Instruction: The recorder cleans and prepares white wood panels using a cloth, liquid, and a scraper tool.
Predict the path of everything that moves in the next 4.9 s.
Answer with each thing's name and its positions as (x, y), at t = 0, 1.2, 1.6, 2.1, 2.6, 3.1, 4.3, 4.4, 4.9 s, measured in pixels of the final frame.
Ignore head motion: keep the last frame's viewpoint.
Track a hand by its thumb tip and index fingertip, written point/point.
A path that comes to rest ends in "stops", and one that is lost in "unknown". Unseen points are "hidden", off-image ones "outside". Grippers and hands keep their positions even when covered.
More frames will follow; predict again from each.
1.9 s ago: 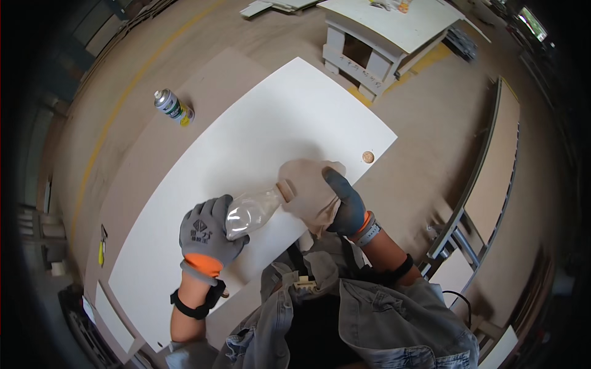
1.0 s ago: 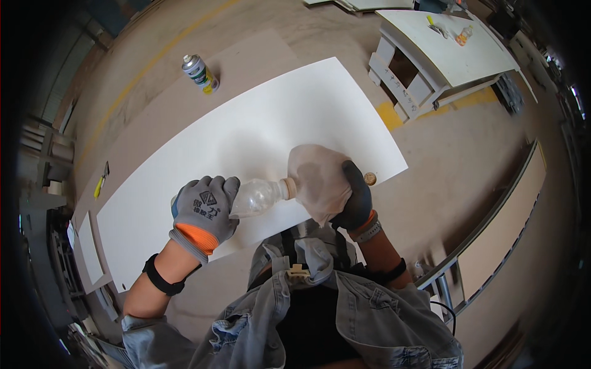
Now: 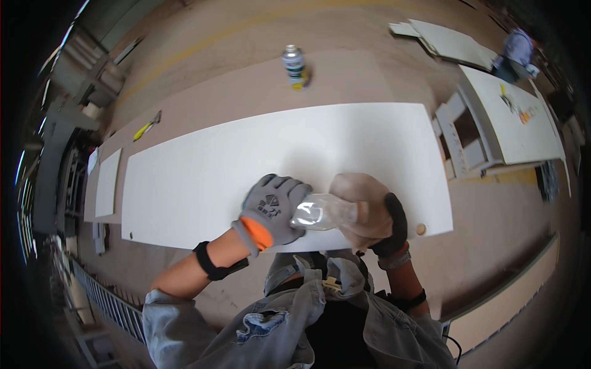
clear plastic bottle: (316, 211) (228, 87) stops
beige cleaning cloth: (360, 207) (386, 249) (447, 248) (416, 113) (427, 147) (437, 192) (464, 251) (470, 250) (441, 204)
left hand: (298, 222)/(303, 191) (273, 150)/(259, 119) (338, 188)/(330, 153) (330, 194)/(331, 156) (329, 202)/(324, 164) (330, 196)/(328, 158) (331, 179)/(329, 149) (331, 179)/(328, 149) (305, 184)/(297, 156)
right hand: (393, 195)/(363, 190) (412, 268)/(405, 240) (462, 253)/(455, 236) (404, 117)/(418, 108) (414, 159)/(432, 145) (425, 205)/(438, 189) (484, 263)/(475, 243) (490, 259)/(481, 239) (420, 193)/(441, 194)

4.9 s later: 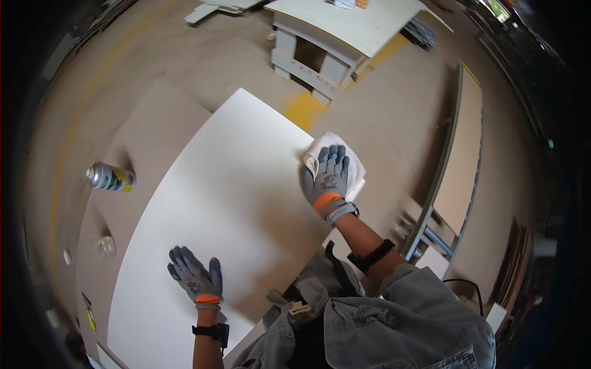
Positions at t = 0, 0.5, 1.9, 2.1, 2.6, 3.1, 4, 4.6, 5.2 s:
beige cleaning cloth: (332, 160) (260, 100) (202, 154) (142, 243) (152, 225) (151, 217) (130, 265) (130, 266) (112, 311)
left hand: (210, 260)/(182, 248) (221, 265)/(186, 251) (168, 306)/(144, 304) (165, 304)/(143, 300) (173, 298)/(149, 294) (152, 350)/(139, 353) (156, 349)/(141, 348) outside outside
right hand: (305, 170)/(326, 150) (246, 105)/(266, 87) (182, 179)/(188, 153) (143, 265)/(137, 247) (144, 253)/(139, 227) (146, 238)/(144, 216) (131, 281)/(123, 263) (127, 276)/(124, 258) (118, 324)/(110, 313)

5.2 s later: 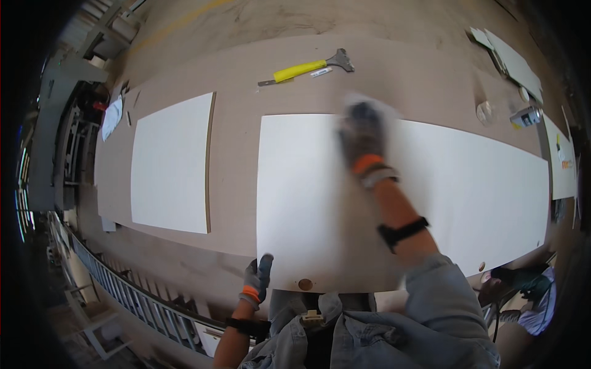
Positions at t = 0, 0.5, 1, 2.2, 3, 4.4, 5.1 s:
beige cleaning cloth: (369, 117) (277, 127) (278, 131) (274, 228) (261, 263) (477, 244) (452, 203)
left hand: (264, 256)/(270, 266) (282, 266)/(285, 260) (283, 277)/(291, 271) (246, 259)/(275, 257) (258, 270)/(259, 254) (244, 238)/(252, 233) (250, 230)/(255, 226)
right hand: (337, 131)/(346, 112) (264, 155)/(264, 130) (262, 170)/(264, 148) (267, 248)/(262, 223) (242, 283)/(249, 263) (460, 245)/(475, 234) (424, 214)/(435, 198)

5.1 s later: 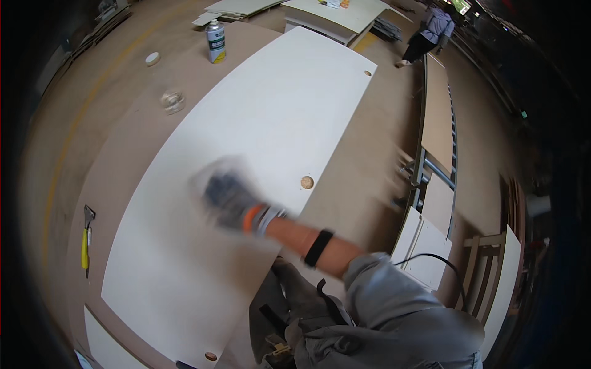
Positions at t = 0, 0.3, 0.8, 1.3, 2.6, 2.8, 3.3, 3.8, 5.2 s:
beige cleaning cloth: (222, 184) (291, 128) (187, 159) (233, 138) (321, 58) (259, 69) (288, 38) (229, 82) (295, 46)
left hand: (177, 351)/(184, 344) (181, 357)/(188, 352) (181, 349)/(180, 353) (162, 286)/(134, 291) (249, 184)/(227, 161) (249, 185)/(226, 163) (256, 183)/(229, 165) (246, 185)/(224, 164) (298, 92)/(279, 76)
right hand: (210, 224)/(206, 202) (268, 145)/(273, 128) (179, 189)/(178, 170) (229, 167)/(225, 148) (304, 68)/(307, 59) (255, 84)/(250, 72) (276, 43)/(278, 36) (225, 95)/(221, 86) (300, 52)/(295, 46)

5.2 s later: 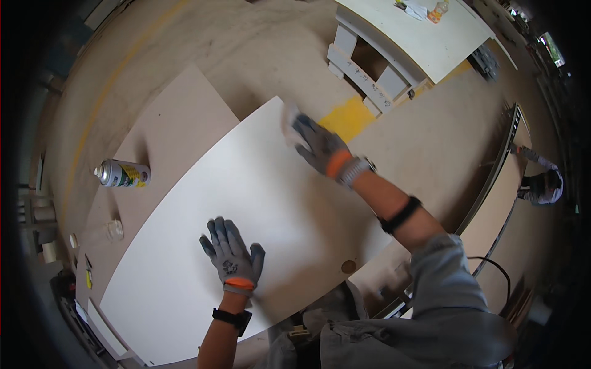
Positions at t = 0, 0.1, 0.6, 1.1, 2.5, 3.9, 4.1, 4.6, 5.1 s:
beige cleaning cloth: (295, 126) (307, 140) (278, 112) (398, 262) (238, 295) (221, 323) (207, 328) (201, 325) (197, 343)
right hand: (297, 147)/(298, 123) (308, 160)/(309, 135) (290, 134)/(289, 112) (404, 262)/(396, 255) (240, 326)/(224, 309) (234, 339)/(213, 328) (218, 343)/(201, 331) (199, 329)/(199, 316) (196, 350)/(190, 335)

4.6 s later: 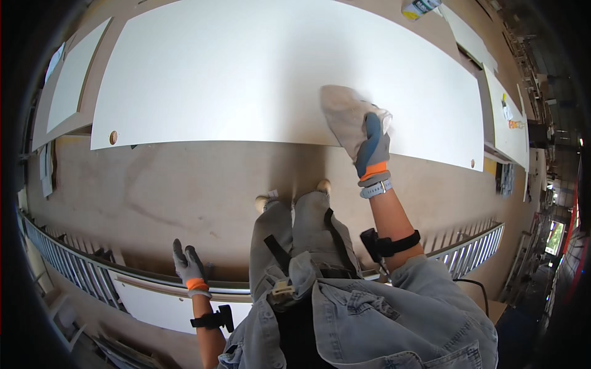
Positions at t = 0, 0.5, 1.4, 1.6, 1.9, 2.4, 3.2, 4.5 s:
beige cleaning cloth: (353, 117) (377, 119) (222, 132) (183, 126) (151, 125) (119, 121) (115, 140) (169, 59)
left hand: (186, 248)/(173, 238) (216, 186)/(206, 175) (162, 160)/(181, 152) (114, 165)/(128, 152) (102, 148)/(117, 132) (107, 152)/(120, 132) (100, 147)/(110, 131) (101, 155)/(119, 147)
right hand: (372, 115)/(365, 108) (408, 118)/(391, 104) (210, 168)/(206, 133) (170, 166)/(165, 132) (154, 150)/(144, 123) (119, 150)/(112, 133) (118, 170)/(111, 155) (158, 76)/(170, 73)

